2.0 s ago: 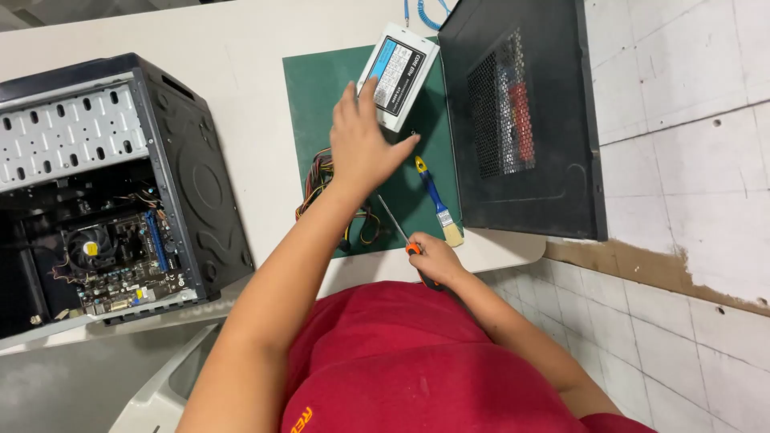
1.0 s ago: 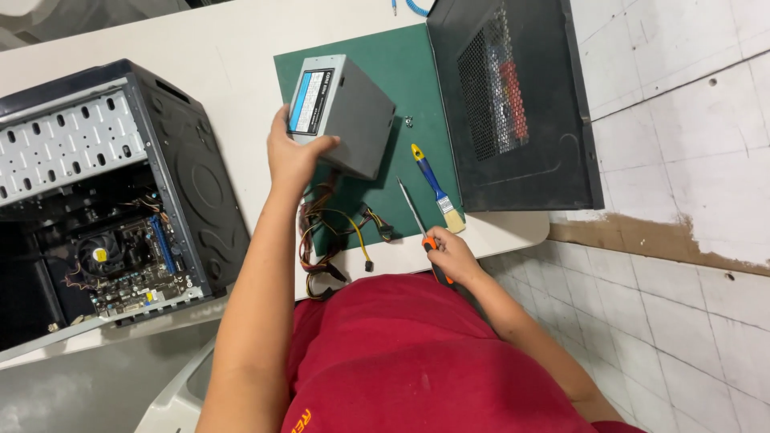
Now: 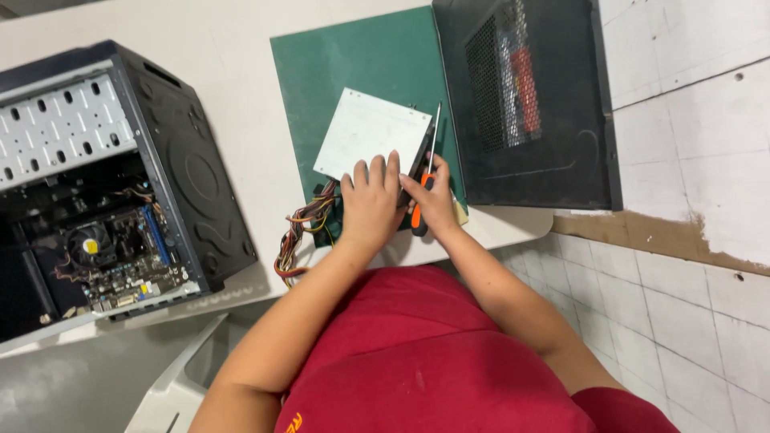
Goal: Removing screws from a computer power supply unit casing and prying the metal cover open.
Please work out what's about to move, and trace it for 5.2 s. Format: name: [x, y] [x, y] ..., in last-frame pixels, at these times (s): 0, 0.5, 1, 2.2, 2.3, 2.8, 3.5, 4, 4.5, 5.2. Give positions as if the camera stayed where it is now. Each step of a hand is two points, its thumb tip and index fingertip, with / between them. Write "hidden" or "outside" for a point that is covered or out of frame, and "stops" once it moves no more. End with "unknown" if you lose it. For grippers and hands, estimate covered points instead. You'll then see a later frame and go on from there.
grey metal power supply unit with cables: [373, 142] [367, 137] [346, 143] [345, 175] stops
orange and black screwdriver: [427, 178] [421, 160] [405, 159] [440, 227] [445, 219] [450, 220] [451, 205] [462, 197] [469, 195] [461, 191]
left hand: [401, 211]/[395, 153] [355, 157]/[327, 153] [338, 171]/[316, 165] [370, 208]/[360, 125] [371, 214]/[358, 131] [356, 219]/[366, 136] [401, 205]/[403, 197] [385, 191]/[399, 188] [383, 192]/[399, 188] [381, 196]/[397, 187]
right hand: [401, 177]/[426, 158] [399, 158]/[417, 135] [383, 165]/[395, 137] [436, 269]/[437, 227] [434, 270]/[433, 241] [447, 223]/[474, 211] [448, 199]/[467, 189] [466, 189]/[482, 179] [475, 182]/[490, 174] [466, 177]/[481, 173]

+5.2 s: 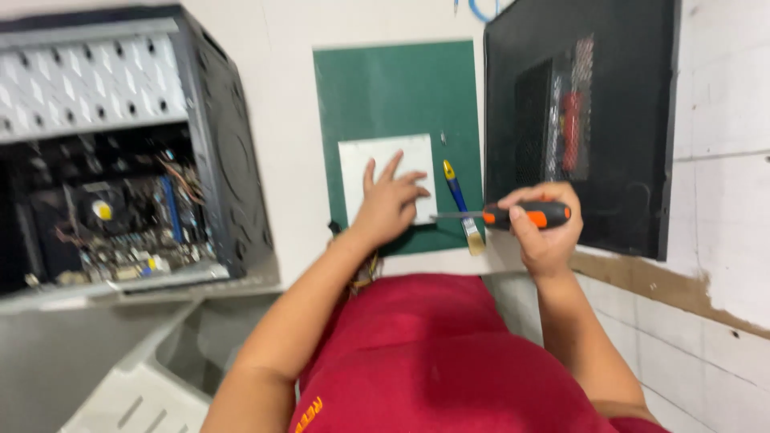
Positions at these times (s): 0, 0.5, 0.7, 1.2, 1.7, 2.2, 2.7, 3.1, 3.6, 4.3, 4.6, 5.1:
orange and black screwdriver: [505, 215] [485, 217] [479, 221] [473, 222] [475, 223] [483, 229] [490, 217] [489, 227] [491, 230] [500, 230] [495, 221] [492, 209]
left hand: [410, 205]/[427, 199] [410, 206]/[427, 197] [409, 205]/[427, 197] [410, 208]/[428, 200] [411, 207]/[429, 200] [411, 208]/[429, 200] [412, 212]/[432, 202] [406, 206]/[418, 198] [410, 174]/[404, 143] [414, 199]/[413, 170] [442, 228]/[447, 228] [439, 223]/[443, 223]
right hand: [514, 203]/[527, 201] [484, 205]/[499, 208] [481, 209]/[496, 213] [471, 210]/[485, 210] [475, 211]/[490, 213] [487, 218]/[503, 218] [481, 214]/[506, 201] [476, 227]/[508, 211] [476, 224]/[493, 210] [494, 218]/[516, 213] [484, 205]/[507, 201] [480, 192]/[502, 190]

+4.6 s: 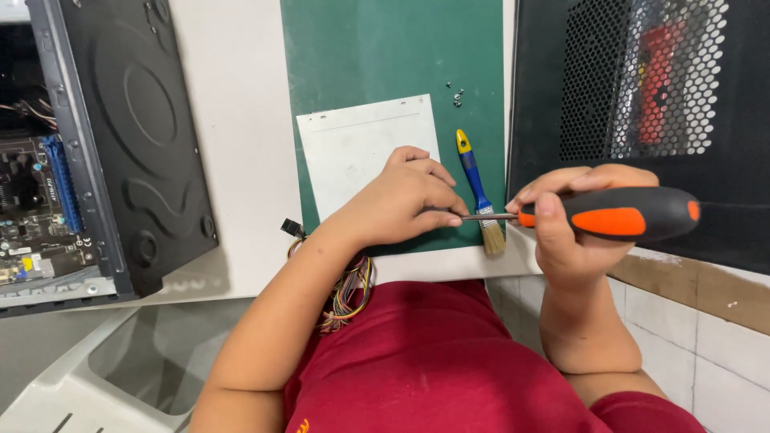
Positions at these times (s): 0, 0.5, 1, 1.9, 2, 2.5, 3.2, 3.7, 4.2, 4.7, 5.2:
orange and black screwdriver: [565, 216] [565, 197] [563, 203] [535, 266] [522, 274] [520, 260] [489, 254] [522, 228] [547, 235] [543, 247] [547, 240]
left hand: [461, 223]/[466, 222] [457, 215]/[461, 215] [456, 214]/[460, 219] [495, 272]/[523, 233] [503, 286]/[527, 270] [520, 276]/[524, 258] [513, 279]/[540, 251] [519, 250]/[543, 223] [519, 251]/[552, 206] [523, 259]/[537, 243] [522, 262]/[532, 232]
right hand: [546, 189]/[589, 183] [545, 167]/[585, 163] [614, 199]/[619, 180] [581, 316]/[612, 293] [579, 343]/[594, 314] [552, 332]/[574, 346] [611, 393]/[573, 343] [493, 248]/[570, 177] [554, 243]/[616, 224] [578, 280]/[633, 266] [566, 259]/[635, 249]

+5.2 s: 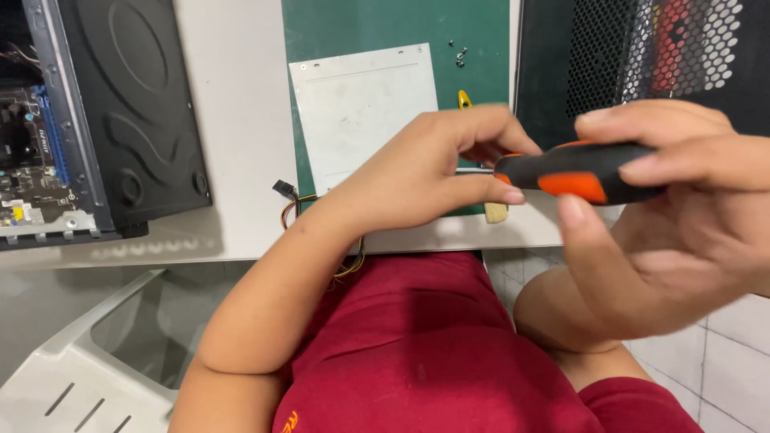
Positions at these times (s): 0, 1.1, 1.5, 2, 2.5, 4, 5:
orange and black screwdriver: [550, 172] [539, 178] [546, 175] [538, 176] [552, 177] [542, 169] [543, 149]
left hand: [523, 202]/[534, 169] [513, 202]/[555, 167] [504, 184]/[549, 165] [505, 202]/[539, 174] [510, 187]/[546, 136] [521, 195]/[541, 160] [539, 191]/[542, 150]
right hand: [569, 189]/[646, 167] [568, 198]/[634, 160] [553, 179]/[664, 157] [572, 215]/[617, 206] [572, 181]/[683, 184] [581, 185]/[668, 166] [572, 175]/[679, 100]

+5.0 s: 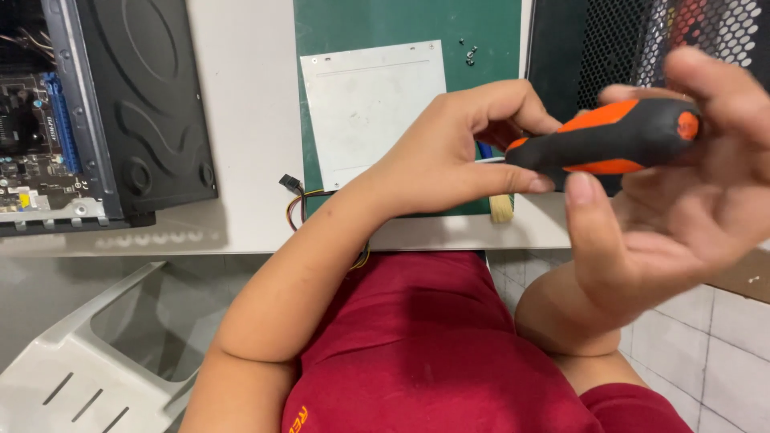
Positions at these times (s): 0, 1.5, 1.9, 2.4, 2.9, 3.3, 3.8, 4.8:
orange and black screwdriver: [557, 148] [684, 159] [665, 163] [676, 166] [658, 147] [579, 127] [528, 128] [429, 157]
small silver screw: hidden hidden hidden [438, 155] [395, 74] [366, 19] outside outside
left hand: [550, 190]/[554, 149] [422, 158]/[438, 164] [415, 151]/[432, 158] [430, 141]/[419, 149] [421, 127]/[405, 132] outside outside [352, 178]/[369, 169]
right hand: [586, 174]/[699, 100] [700, 146]/outside [673, 150]/outside [667, 156]/outside [647, 139]/outside [557, 134]/[655, 88] [503, 135]/[590, 86] [432, 144]/[518, 89]

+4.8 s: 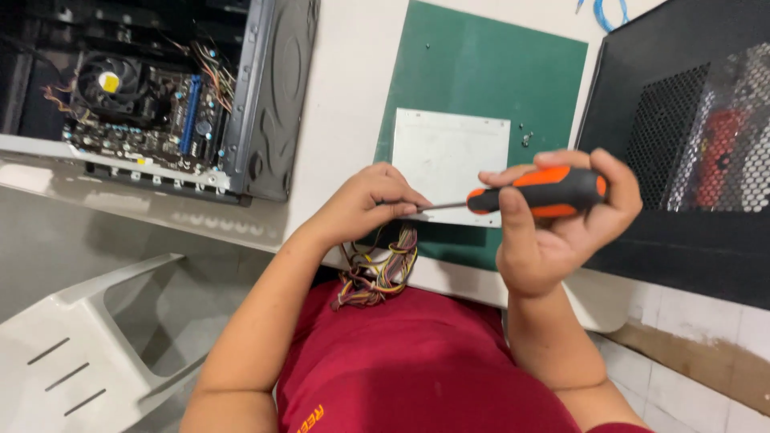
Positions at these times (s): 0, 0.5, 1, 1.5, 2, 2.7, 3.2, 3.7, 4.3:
orange and black screwdriver: [511, 197] [487, 163] [469, 168] [459, 191] [442, 205] [470, 198] [446, 206] [466, 207] [448, 213]
left hand: [415, 210]/[431, 206] [412, 206]/[423, 207] [408, 206]/[418, 205] [432, 210]/[441, 217] [429, 217]/[450, 205] [435, 209]/[441, 210] [432, 219]/[444, 219] [433, 216]/[436, 224] [437, 221]/[445, 224]
right hand: [514, 189]/[594, 162] [483, 146]/[560, 100] [452, 172]/[506, 112] [446, 205]/[464, 166] [495, 199]/[497, 217] [484, 168]/[497, 138] [454, 197]/[456, 180] [458, 214]/[467, 175] [461, 223]/[473, 194]

